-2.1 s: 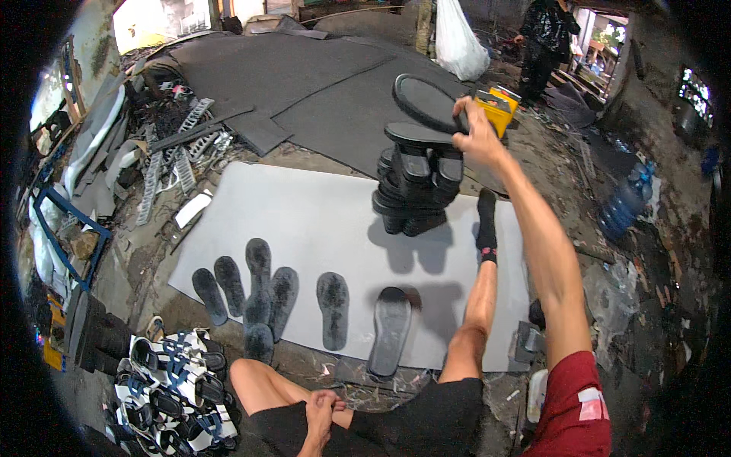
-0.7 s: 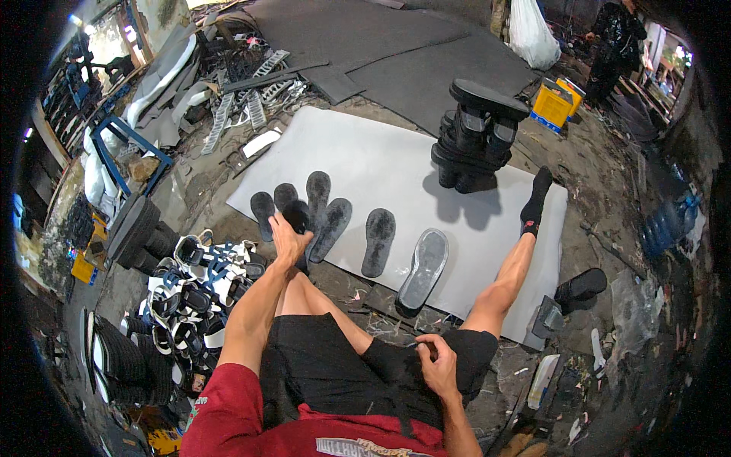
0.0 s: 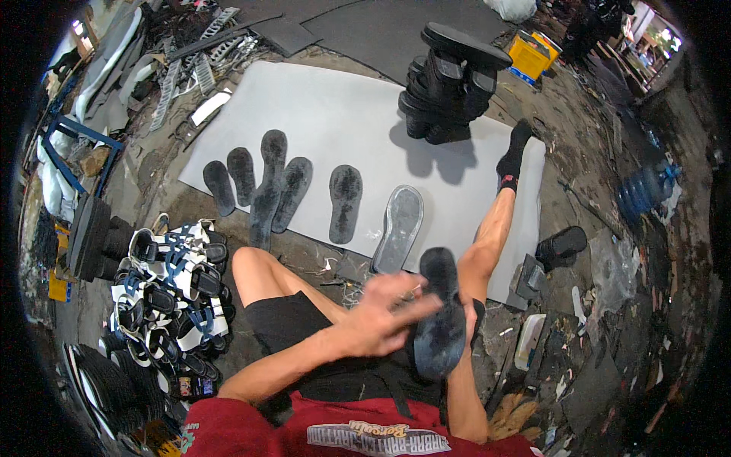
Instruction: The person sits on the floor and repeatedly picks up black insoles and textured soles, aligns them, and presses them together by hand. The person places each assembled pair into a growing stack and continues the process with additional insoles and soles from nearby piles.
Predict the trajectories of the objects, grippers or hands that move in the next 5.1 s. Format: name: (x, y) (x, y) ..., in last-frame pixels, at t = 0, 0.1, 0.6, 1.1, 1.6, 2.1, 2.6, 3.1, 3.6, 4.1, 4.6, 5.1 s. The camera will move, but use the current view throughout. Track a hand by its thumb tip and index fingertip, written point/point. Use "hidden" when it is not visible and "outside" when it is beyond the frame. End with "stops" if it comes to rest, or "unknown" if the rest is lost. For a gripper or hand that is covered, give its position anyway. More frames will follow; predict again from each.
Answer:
thin black treaded outsole: (439, 313) (439, 309) (427, 326) (425, 314) (429, 295) (357, 316) (355, 315) (351, 315) (334, 307) (414, 342) (418, 342) (402, 346)
thick black foam insole: (397, 230) (397, 230) (391, 225) (388, 232) (329, 286) (321, 315) (326, 318) (327, 317) (374, 313) (410, 309) (410, 311) (404, 292)
thick black foam insole: hidden hidden hidden (397, 245) (381, 240) stops
left hand: (402, 327)/(434, 294) (386, 287)/(366, 248) (386, 263)/(363, 237) (379, 269)/(359, 238) (276, 237)/(302, 192) (295, 279)/(347, 231) (303, 277)/(355, 233) (318, 280)/(357, 248) (273, 273)/(303, 231) (381, 329)/(430, 336) (393, 328)/(435, 359) (375, 303)/(417, 304)
right hand: (462, 293)/(431, 281) (466, 284)/(434, 268) (455, 301)/(420, 295) (453, 295)/(420, 287) (447, 300)/(428, 282) (352, 364)/(367, 328) (350, 360)/(363, 323) (354, 358)/(362, 319) (395, 334)/(404, 299) (469, 293)/(466, 289) (458, 294)/(468, 288) (422, 316)/(433, 292)

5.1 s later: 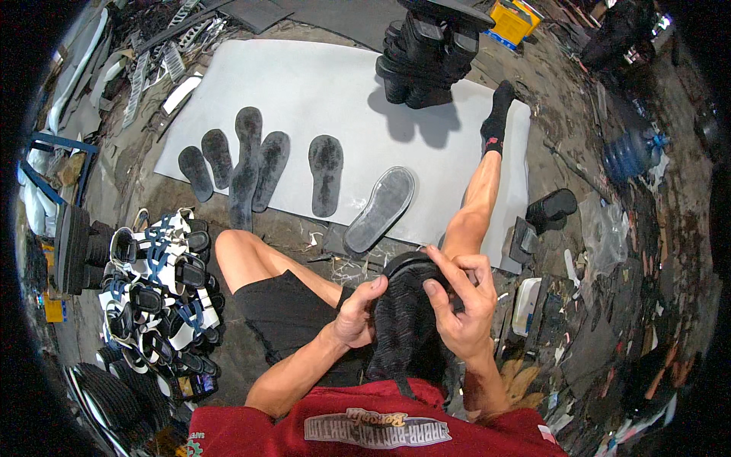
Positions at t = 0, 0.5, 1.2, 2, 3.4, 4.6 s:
thin black treaded outsole: (404, 320) (395, 324) (391, 316) (391, 300) (367, 218) (341, 247)
left hand: (371, 275)/(415, 273) (383, 281)/(425, 266) (373, 247)/(371, 270) (352, 267)/(369, 284) (352, 259)/(364, 267) (240, 375)/(203, 385)
right hand: (422, 286)/(434, 260) (417, 299)/(432, 275) (403, 250)/(402, 270) (433, 260)/(414, 262) (400, 252)/(393, 265) (363, 278)/(376, 261)

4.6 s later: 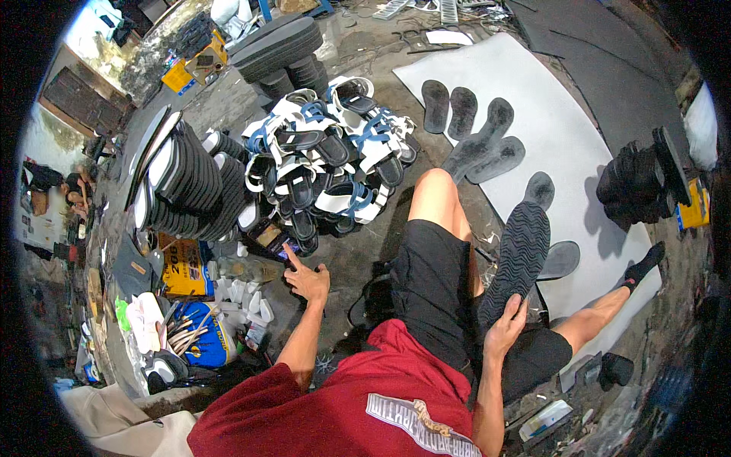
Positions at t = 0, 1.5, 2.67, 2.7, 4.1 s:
thin black treaded outsole: (516, 263) (530, 274) (521, 273) (524, 271) (524, 262)
left hand: (317, 269)/(281, 246) (320, 263)/(281, 247) (353, 252)/(330, 234) (368, 250)/(349, 230) (520, 237)/(513, 235)
right hand: (515, 297)/(521, 294) (529, 300)/(528, 300) (524, 300)/(525, 303) (524, 301)/(525, 303) (516, 295)/(558, 279)

